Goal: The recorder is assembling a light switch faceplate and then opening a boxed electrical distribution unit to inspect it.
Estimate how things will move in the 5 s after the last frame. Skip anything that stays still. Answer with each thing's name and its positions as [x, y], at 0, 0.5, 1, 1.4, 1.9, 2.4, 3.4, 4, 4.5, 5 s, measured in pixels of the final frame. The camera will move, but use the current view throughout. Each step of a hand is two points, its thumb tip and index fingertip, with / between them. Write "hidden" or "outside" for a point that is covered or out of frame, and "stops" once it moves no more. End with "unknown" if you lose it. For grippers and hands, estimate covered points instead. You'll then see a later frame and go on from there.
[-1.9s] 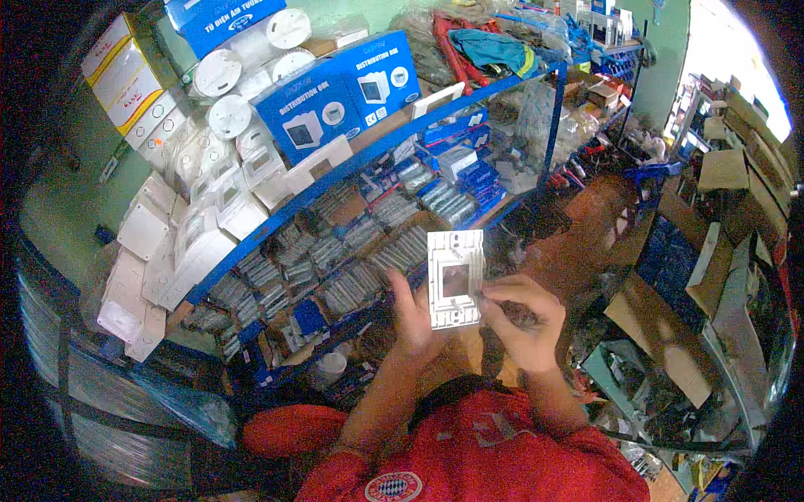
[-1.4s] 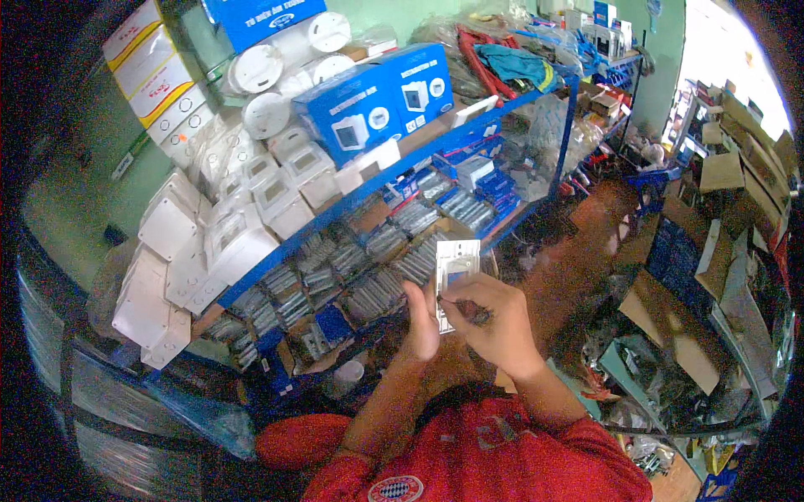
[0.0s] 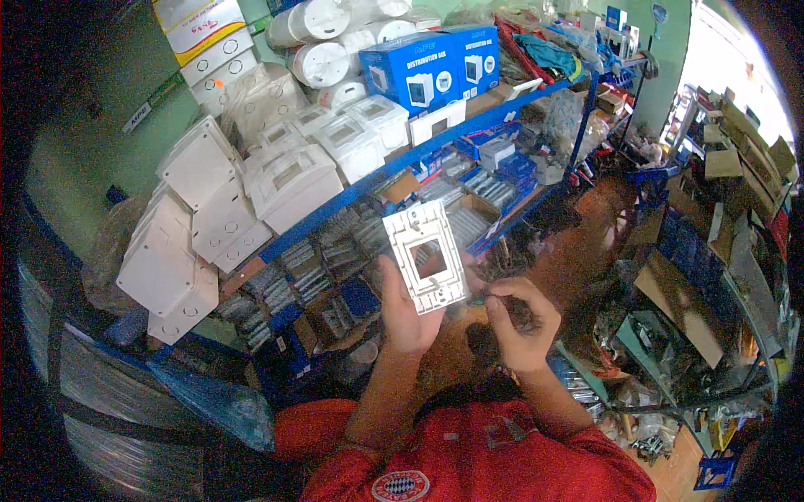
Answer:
white plastic switch faceplate frame: [427, 257] [426, 271] [426, 274] [419, 273] [419, 277] [429, 279] [434, 287] stops
left hand: [372, 258]/[440, 229] [381, 283]/[443, 255] [383, 291]/[446, 260] [381, 288]/[443, 263] [372, 283]/[441, 261] [387, 286]/[428, 258] [399, 312]/[445, 277] [397, 294]/[436, 266] [392, 291]/[443, 266] [400, 302]/[452, 279]
right hand: [490, 303]/[497, 291] [445, 332]/[446, 317] [448, 342]/[443, 318] [436, 333]/[437, 312] [444, 340]/[446, 327] [445, 339]/[447, 326] [441, 337]/[445, 325] [454, 342]/[453, 327] [445, 348]/[447, 332] [441, 335]/[444, 325]

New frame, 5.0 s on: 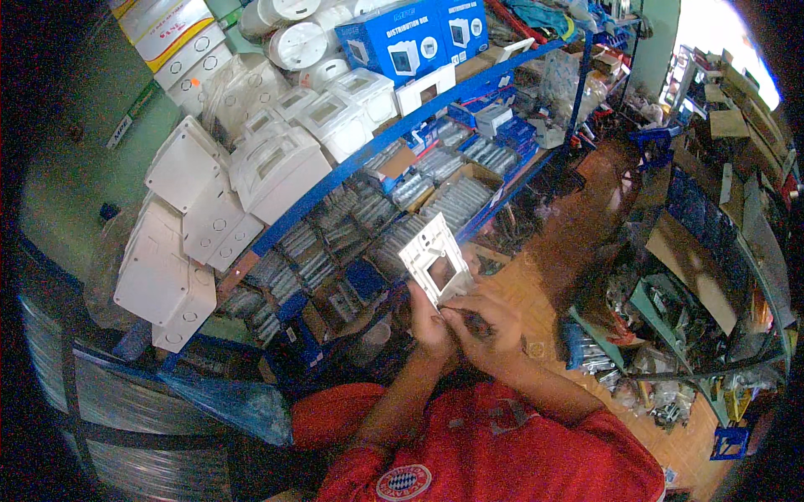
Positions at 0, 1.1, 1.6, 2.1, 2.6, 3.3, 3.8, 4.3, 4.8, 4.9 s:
left hand: [401, 284]/[454, 255] [408, 289]/[452, 255] [421, 289]/[441, 256] [396, 272]/[454, 242] [400, 271]/[451, 243] [407, 282]/[462, 252] [401, 277]/[455, 249] [408, 278]/[463, 252] stops
right hand: [447, 316]/[450, 305] [454, 325]/[455, 306] [453, 325]/[453, 303] [466, 320]/[467, 303] [462, 332]/[464, 315] [449, 326]/[458, 313] [457, 327]/[464, 317] stops

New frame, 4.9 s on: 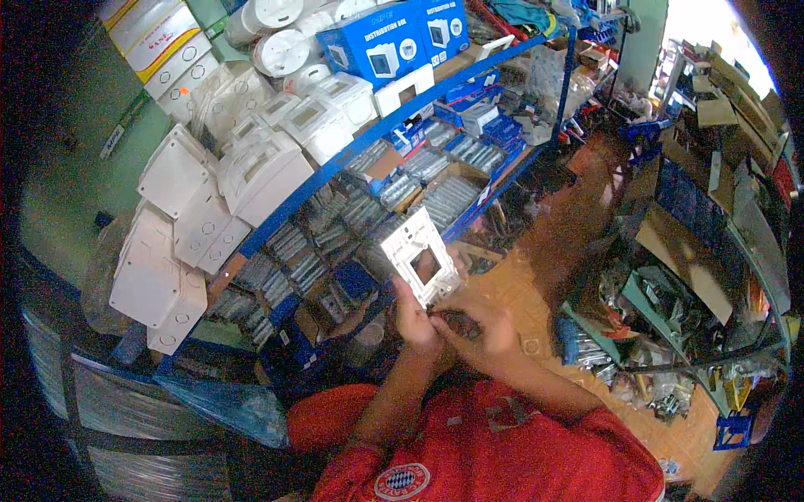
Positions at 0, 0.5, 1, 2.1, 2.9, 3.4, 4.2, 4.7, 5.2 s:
right hand: [441, 325]/[442, 306] [437, 313]/[435, 305] [435, 313]/[441, 302] [444, 307]/[447, 306] [437, 312]/[439, 298] [436, 324]/[440, 303] [437, 315]/[446, 305] [444, 317]/[450, 313] [439, 326]/[440, 307]

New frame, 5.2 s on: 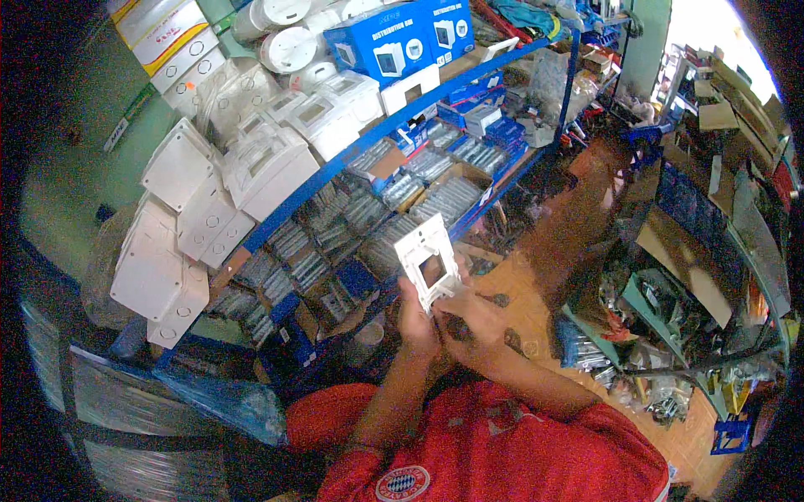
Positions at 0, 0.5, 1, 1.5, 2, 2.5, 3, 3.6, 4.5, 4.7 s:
left hand: [390, 280]/[449, 250] [388, 277]/[441, 257] [384, 280]/[428, 252] [384, 288]/[437, 259] [383, 281]/[443, 257] [390, 277]/[447, 254] [392, 272]/[443, 251] [385, 270]/[427, 246] [380, 275]/[424, 246] [380, 271]/[419, 243]
right hand: [441, 324]/[443, 304] [445, 334]/[439, 307] [443, 312]/[448, 301] [437, 317]/[443, 304] [446, 330]/[442, 307] [448, 315]/[452, 300] [444, 315]/[451, 302] [461, 315]/[466, 296] [455, 319]/[459, 302] [464, 308]/[470, 295]

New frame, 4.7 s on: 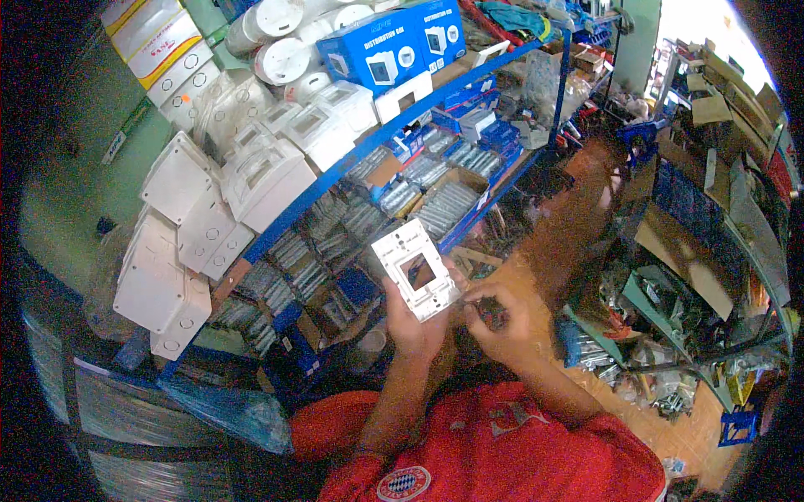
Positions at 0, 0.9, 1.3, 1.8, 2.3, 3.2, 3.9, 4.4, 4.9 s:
white plastic switch faceplate frame: [417, 271] [417, 271] [423, 274] [432, 280] [437, 277] [430, 278] [438, 289] [444, 296] [452, 300]
left hand: [380, 279]/[418, 250] [381, 281]/[418, 247] [386, 283]/[426, 251] [392, 289]/[434, 258] [401, 287]/[440, 260] [390, 284]/[431, 257] [394, 292]/[424, 266] [403, 304]/[432, 277] [425, 309]/[439, 278]
right hand: [464, 313]/[470, 300] [463, 309]/[468, 297] [464, 310]/[471, 299] [468, 309]/[468, 291] [470, 314]/[456, 295] [499, 284]/[501, 274] [483, 285]/[487, 268] [477, 277]/[484, 263] [481, 278]/[487, 265]

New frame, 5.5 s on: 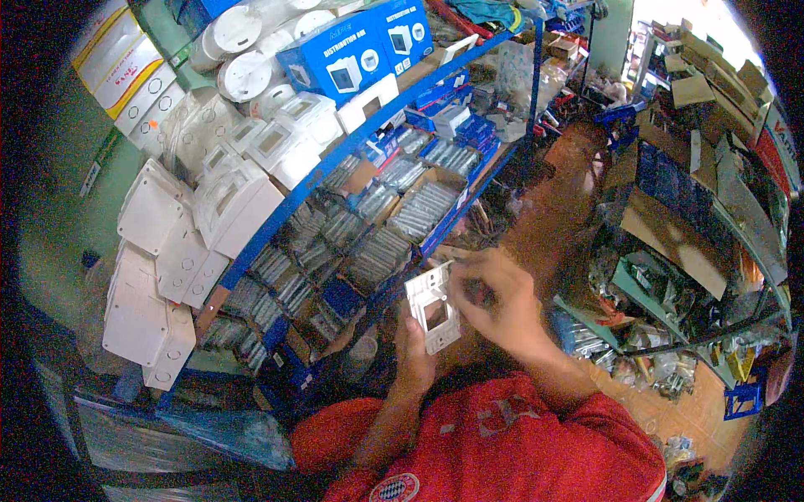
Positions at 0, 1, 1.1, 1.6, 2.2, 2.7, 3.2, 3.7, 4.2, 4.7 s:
left hand: [401, 319]/[423, 289] [387, 309]/[441, 291] [390, 310]/[438, 289] [407, 318]/[425, 287] [408, 316]/[430, 291] [423, 321]/[432, 290] [418, 315]/[431, 288] [418, 315]/[430, 287] [418, 313]/[427, 285] [408, 311]/[422, 283]
right hand: [458, 295]/[460, 277] [464, 294]/[469, 281] [463, 291]/[467, 280] [461, 283]/[465, 278] [463, 289]/[470, 286] [466, 291]/[479, 285] [465, 297]/[471, 285] [463, 296]/[468, 285] [460, 297]/[463, 282] [453, 286]/[454, 270]

